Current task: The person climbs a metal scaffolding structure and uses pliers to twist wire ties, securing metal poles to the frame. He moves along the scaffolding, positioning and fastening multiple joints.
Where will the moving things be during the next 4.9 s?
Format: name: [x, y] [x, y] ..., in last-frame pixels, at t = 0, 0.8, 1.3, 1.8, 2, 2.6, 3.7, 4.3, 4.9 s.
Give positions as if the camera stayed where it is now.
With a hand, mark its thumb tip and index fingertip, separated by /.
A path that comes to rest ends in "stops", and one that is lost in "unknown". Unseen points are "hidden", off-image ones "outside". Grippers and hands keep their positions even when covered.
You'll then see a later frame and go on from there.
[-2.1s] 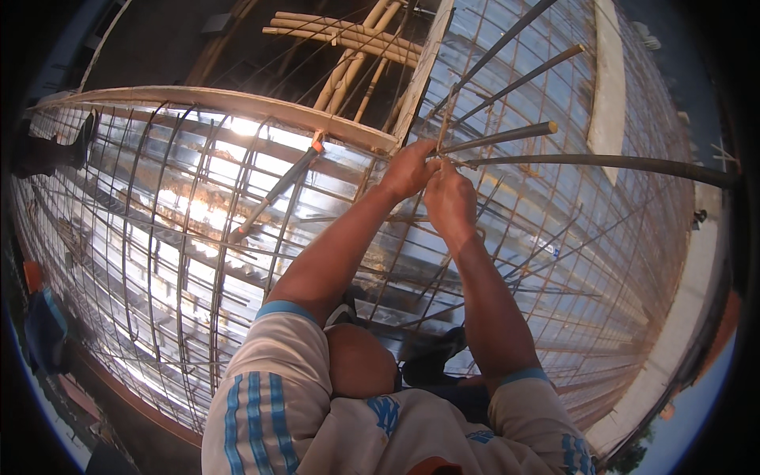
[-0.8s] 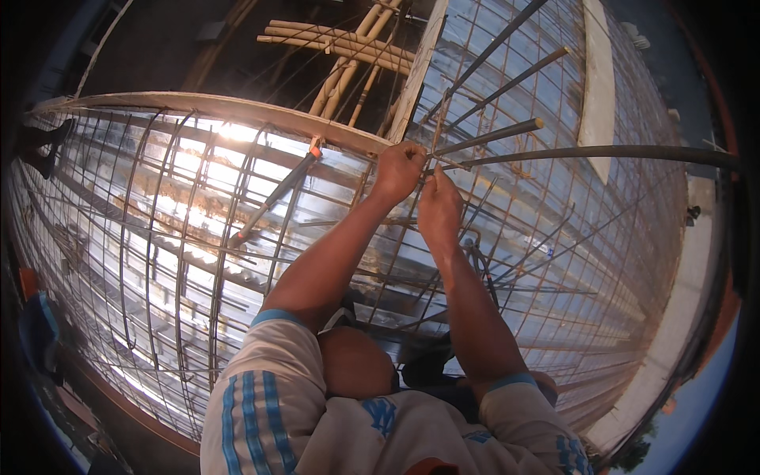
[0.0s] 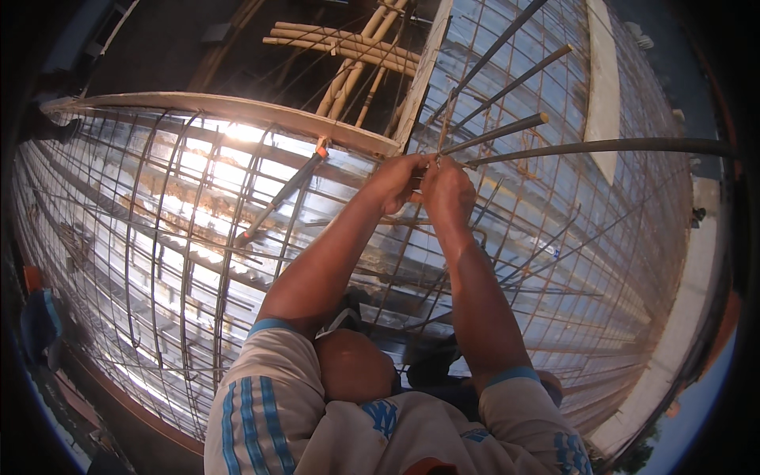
pliers with black and orange handles: [486, 259] [486, 259] [486, 259] [485, 267] [471, 270] [407, 218] [420, 218] [458, 224] [423, 216]
left hand: [424, 158]/[438, 162] [425, 167]/[427, 170] [418, 171]/[416, 165] [425, 164]/[423, 165] [424, 168]/[423, 168] [418, 181]/[419, 164] [417, 180]/[409, 173] [456, 175]/[456, 178] [445, 177]/[436, 185]
right hand: [433, 165]/[437, 169] [435, 164]/[424, 165] [437, 185]/[433, 182] [476, 281]/[487, 279] [459, 273]/[460, 268] [391, 219]/[388, 200] [401, 213]/[394, 206] [450, 221]/[438, 222] [407, 217]/[398, 220]

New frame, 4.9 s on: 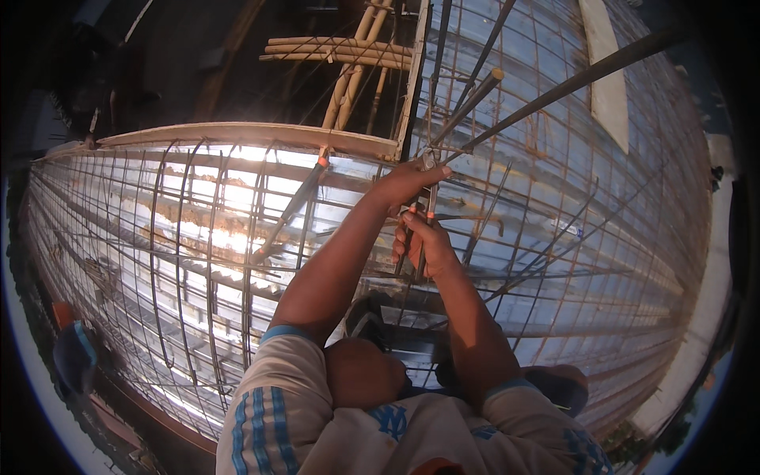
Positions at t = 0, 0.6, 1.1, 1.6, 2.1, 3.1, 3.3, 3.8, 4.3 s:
pliers with black and orange handles: [419, 214] [421, 209] [424, 219] [423, 210] [429, 210] [437, 214] [460, 242] [502, 255] [490, 249]
left hand: [444, 170]/[439, 179] [441, 167]/[432, 173] [451, 170]/[451, 181] [447, 162]/[452, 174] [449, 164]/[447, 171] [446, 180]/[438, 182] [381, 92]/[378, 90] outside [511, 4]/[509, 28]
right hand: [410, 215]/[403, 219] [405, 227]/[409, 225] [422, 234]/[419, 231] [419, 231]/[411, 234] [419, 230]/[417, 233] [430, 246]/[424, 234] [445, 264]/[444, 254] [483, 272]/[483, 273] [476, 265]/[477, 269]

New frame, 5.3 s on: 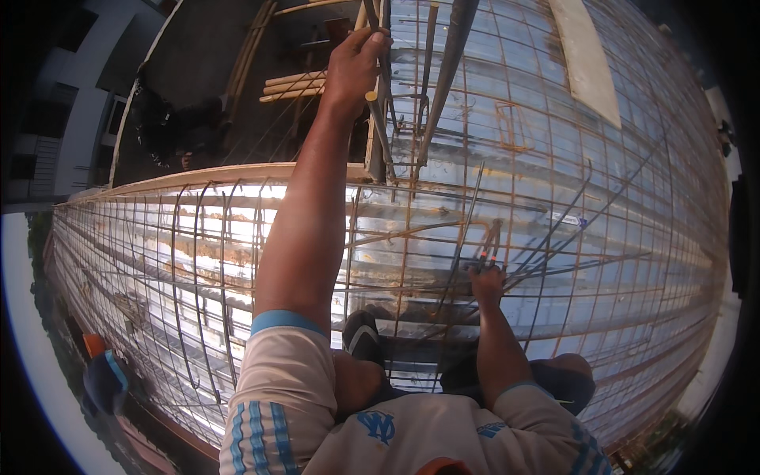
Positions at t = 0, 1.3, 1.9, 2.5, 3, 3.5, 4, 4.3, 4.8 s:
thin tie wire: hidden [459, 198] [533, 220] [558, 193] [551, 198] [508, 245] [519, 257] [517, 261] [567, 168]
left hand: [378, 35]/[385, 35] [351, 178]/[369, 179] [535, 449]/[547, 418] unknown
right hand: [470, 270]/[491, 269] [541, 216]/[534, 219] [548, 232]/[549, 238] [581, 202]/[577, 207] [567, 206]/[563, 208] [533, 265]/[531, 262] [550, 266]/[538, 260] [550, 269]/[537, 264] [575, 181]/[568, 183]

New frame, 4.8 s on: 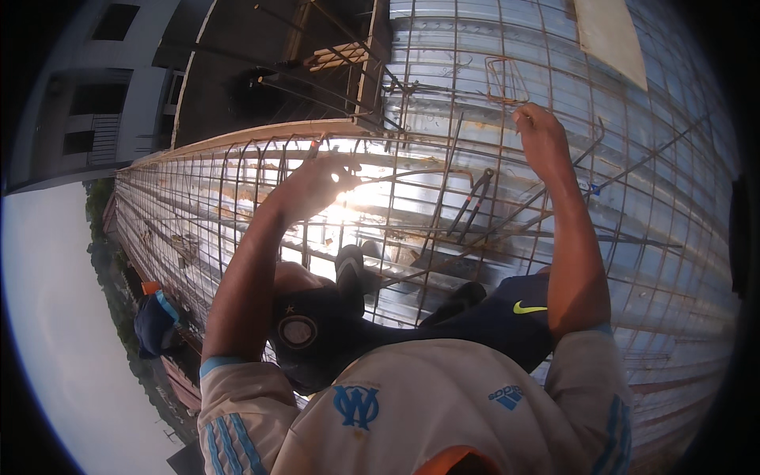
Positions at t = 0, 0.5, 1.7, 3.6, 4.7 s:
short steel rod: [445, 184] [445, 184] [461, 161] [367, 75] [371, 82]
thin tie wire: [508, 104] [533, 132] hidden hidden hidden
left hand: [355, 178]/[358, 169] [357, 186]/[356, 182] [361, 199]/[363, 195] [310, 49]/[326, 40] [340, 56]/[354, 48]
right hand: [516, 117]/[516, 122] [547, 150]/[551, 158] [449, 182]/[457, 184] [376, 75]/[389, 77] [383, 88]/[393, 83]

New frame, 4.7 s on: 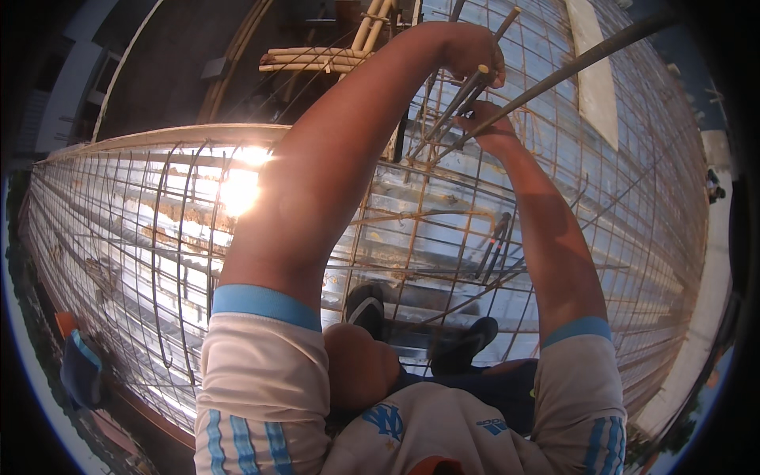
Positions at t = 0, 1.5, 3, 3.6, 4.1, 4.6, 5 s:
left hand: [501, 84]/[499, 78] [477, 110]/[473, 102] [464, 117]/[461, 112] [449, 121]/[446, 118] [460, 124]/[444, 125] [441, 121]/[432, 118] [448, 125]/[438, 131]

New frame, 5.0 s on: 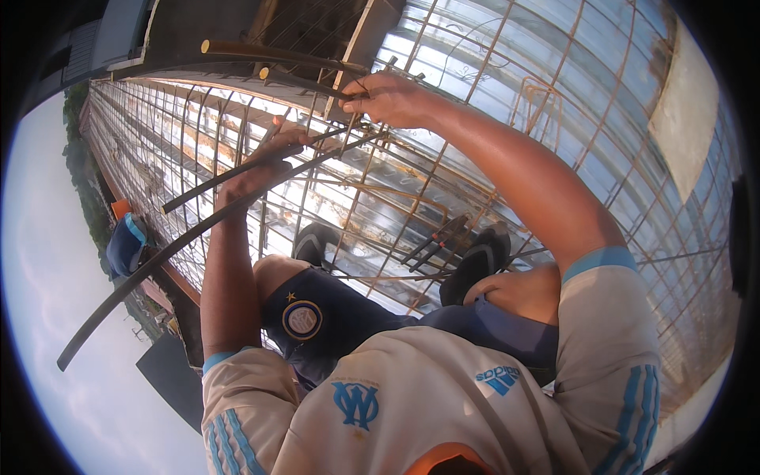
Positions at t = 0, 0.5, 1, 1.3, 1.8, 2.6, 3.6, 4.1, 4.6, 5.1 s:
thin tie wire: hidden hidden hidden hidden hidden hidden [359, 103] [400, 24] outside [403, 56]
left hand: [257, 166]/[303, 141] [306, 147]/[313, 145] [316, 143]/[322, 144] [317, 147]/[324, 144] [321, 148]/[326, 146] [273, 193]/[279, 194] [349, 113]/[345, 110] stops
right hand: [346, 109]/[349, 101] [343, 110]/[345, 100] [355, 110]/[359, 109] [356, 112]/[361, 108] [359, 117]/[359, 115] [360, 108]/[362, 105] [372, 83]/[372, 99] [388, 27]/[385, 63] outside [425, 43]/[405, 44]

